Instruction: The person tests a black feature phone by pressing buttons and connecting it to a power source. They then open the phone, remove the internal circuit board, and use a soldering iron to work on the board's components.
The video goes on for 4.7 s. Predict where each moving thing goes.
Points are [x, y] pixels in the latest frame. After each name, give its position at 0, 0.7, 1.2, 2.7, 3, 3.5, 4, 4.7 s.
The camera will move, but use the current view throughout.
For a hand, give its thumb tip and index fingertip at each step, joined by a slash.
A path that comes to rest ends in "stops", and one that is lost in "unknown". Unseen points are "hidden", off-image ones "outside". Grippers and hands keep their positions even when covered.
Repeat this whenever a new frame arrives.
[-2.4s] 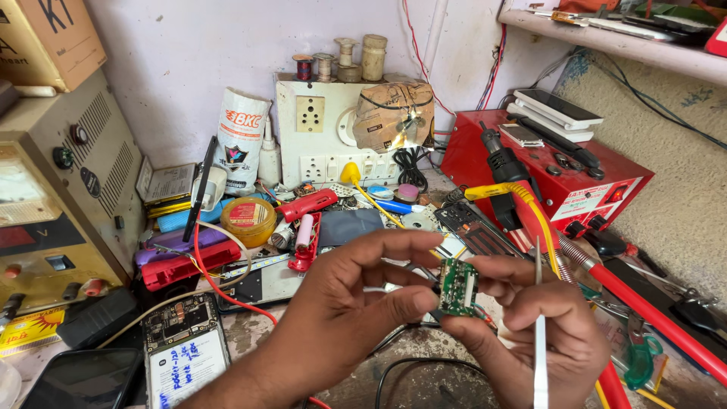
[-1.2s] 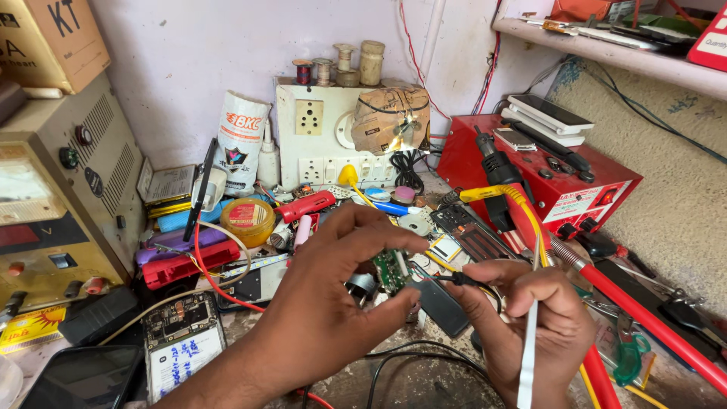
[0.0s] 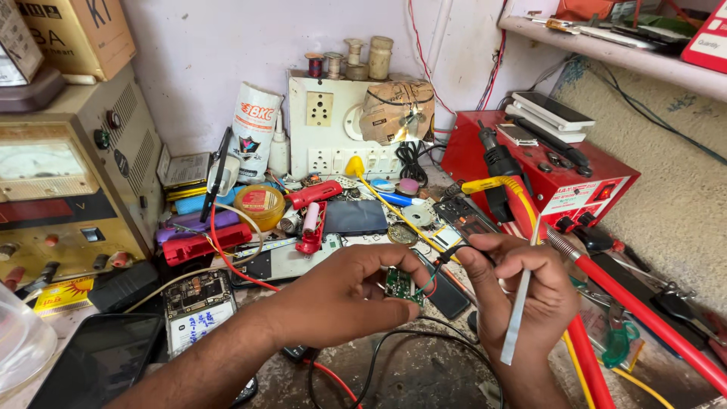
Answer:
small green circuit board: [402, 286] [376, 293] [372, 280] [377, 289] [377, 285] [362, 249] [343, 201] [382, 328]
thin black charger cable: [426, 324] [403, 335] [404, 331] [424, 312] [415, 314] [423, 265] [441, 52] [318, 266]
metal tweezers: [521, 292] [536, 301] outside [519, 321] [515, 314] outside [577, 89] [462, 294]
left hand: [409, 319]/[415, 296] [397, 277]/[402, 281] [385, 252]/[389, 265] [391, 264]/[394, 272] [388, 259]/[396, 270] [371, 226]/[373, 229] [345, 178]/[349, 184] [378, 311]/[381, 312]
right hand: [469, 255]/[501, 267] [478, 277]/[494, 274] outside [585, 342]/[561, 331] [571, 322]/[548, 321] [689, 219]/[725, 207] [501, 74]/[532, 69] [434, 280]/[422, 264]

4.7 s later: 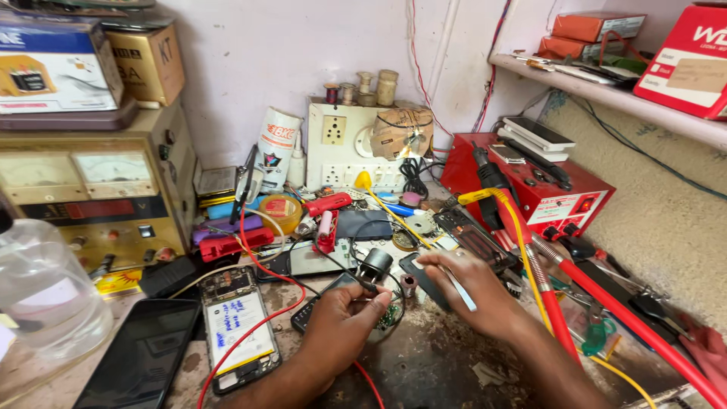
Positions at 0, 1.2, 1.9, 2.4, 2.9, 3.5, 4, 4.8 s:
small green circuit board: [389, 315] [403, 323] [403, 332] [405, 331] [407, 332] [405, 328] [403, 329] [411, 325]
thin black charger cable: [335, 261] [343, 260] [342, 268] [341, 266] [348, 270] [344, 270] stops
metal tweezers: [457, 286] [419, 295] stops
left hand: [386, 299]/[387, 302] [398, 311]/[396, 308] [396, 318]/[396, 310] [399, 315]/[399, 313] [402, 319]/[398, 311] [393, 317]/[397, 311] [396, 314]/[398, 312] [398, 311]/[400, 309]
right hand: [432, 274]/[423, 261] [404, 346]/[409, 306] [403, 350]/[411, 316] [403, 354]/[410, 311] [403, 354]/[408, 309] [407, 349]/[413, 307] [411, 349]/[417, 300] [421, 348]/[423, 310]

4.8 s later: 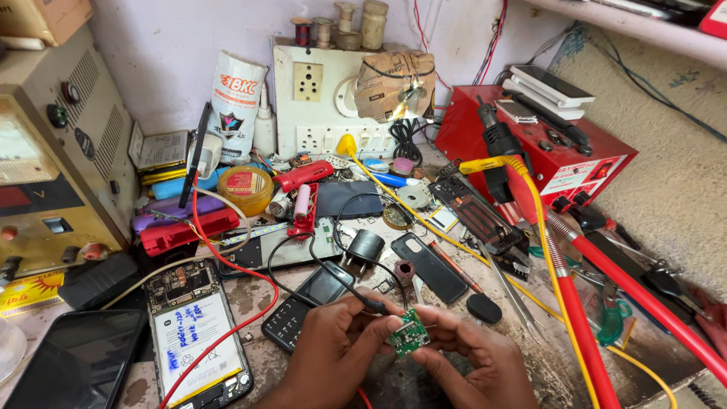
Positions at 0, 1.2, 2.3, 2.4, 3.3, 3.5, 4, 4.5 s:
small green circuit board: [409, 333] [416, 346] [420, 335] stops
thin black charger cable: [323, 264] [330, 264] [340, 263] [340, 263] [354, 250] stops
left hand: [394, 320]/[396, 315] [398, 327]/[399, 319] [397, 325]/[392, 327] [398, 325]/[392, 329] [398, 324]/[383, 337] [397, 322]/[384, 339] [400, 321]/[384, 342] [399, 318]/[387, 331]
right hand: [420, 356]/[422, 309] [424, 371]/[413, 319] [416, 365]/[422, 306] [415, 365]/[422, 305] stops

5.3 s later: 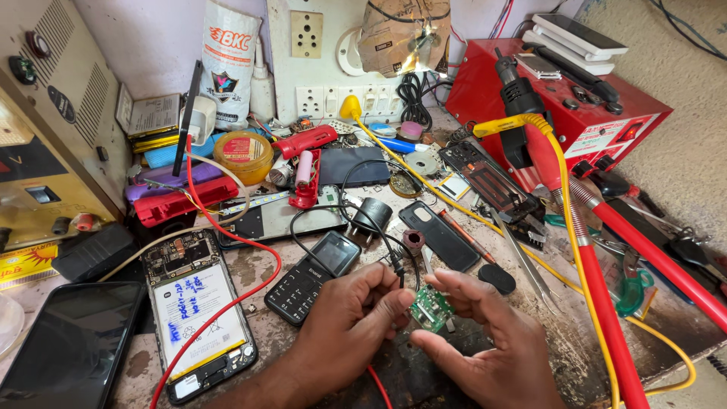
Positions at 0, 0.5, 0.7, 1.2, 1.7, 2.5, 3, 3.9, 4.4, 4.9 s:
thin black charger cable: [362, 215] [364, 215] [364, 216] [357, 222] [362, 219] [362, 216] [359, 217] [355, 224] [357, 233] [359, 234]
yellow soldering iron: [499, 124] [499, 124] [499, 124] [499, 124] [499, 124] [497, 119] [506, 151] [643, 363] [566, 392] [559, 399]
left hand: [411, 298]/[398, 309] [412, 300]/[400, 316] [412, 301]/[399, 316] [410, 299]/[400, 305] [412, 302]/[397, 305] [415, 308]/[399, 309] stops
right hand: [420, 338]/[444, 274] [425, 331]/[452, 270] [425, 330]/[451, 269] [424, 335]/[441, 270] [425, 332]/[442, 268] [462, 138]/[493, 124] [479, 153]/[483, 155] [611, 335]/[611, 317] [564, 393]/[564, 375] [552, 401]/[553, 377]

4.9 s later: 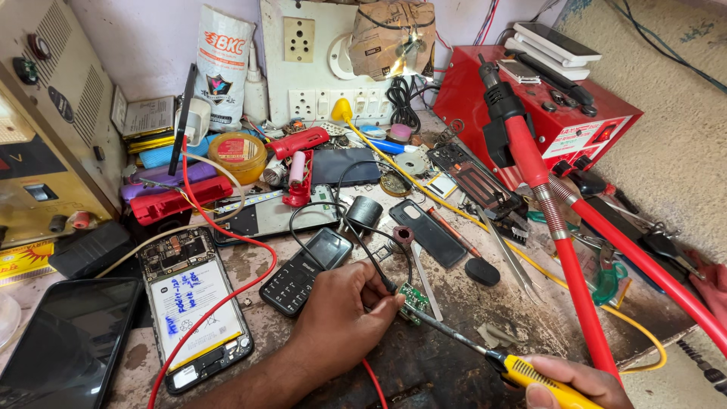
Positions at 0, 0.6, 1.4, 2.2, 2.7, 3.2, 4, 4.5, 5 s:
small green circuit board: [412, 303] [412, 305] [413, 304] [414, 299] [415, 298] [419, 307] [419, 311] [421, 314] [421, 319]
yellow soldering iron: [538, 382] [528, 391] [504, 402] [495, 405] [491, 406] [503, 404] [627, 402] [569, 379] [568, 372]
right hand: [533, 387]/[534, 364] [525, 400]/[527, 370] outside/[523, 394] [504, 408]/[511, 398] outside/[508, 400] outside/[514, 393] [594, 393]/[590, 360] [534, 372]/[546, 350] [532, 361]/[540, 341]

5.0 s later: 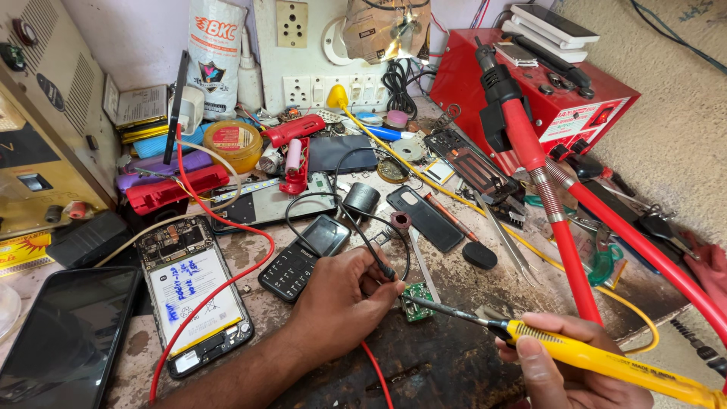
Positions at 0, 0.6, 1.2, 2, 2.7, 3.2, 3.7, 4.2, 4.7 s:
thin black charger cable: [349, 217] [350, 218] [350, 218] [321, 208] [319, 203] [306, 201] [311, 204] [334, 202] [305, 203]
yellow soldering iron: [562, 349] [553, 339] [572, 324] [562, 119] [482, 117] stops
left hand: [402, 287]/[388, 284] [400, 288]/[386, 287] [396, 278]/[383, 281] [384, 254]/[388, 258] [382, 249]/[386, 257] [372, 240]/[374, 248] [372, 241]/[371, 248] [396, 269]/[387, 270] [378, 263]/[381, 250]
right hand: [528, 341]/[536, 321] [513, 332]/[525, 312] [538, 320]/[547, 298] [528, 118]/[543, 110] [461, 175]/[457, 161] [393, 245]/[385, 248] [406, 246]/[393, 229] [418, 225]/[410, 230] [395, 252]/[399, 247]

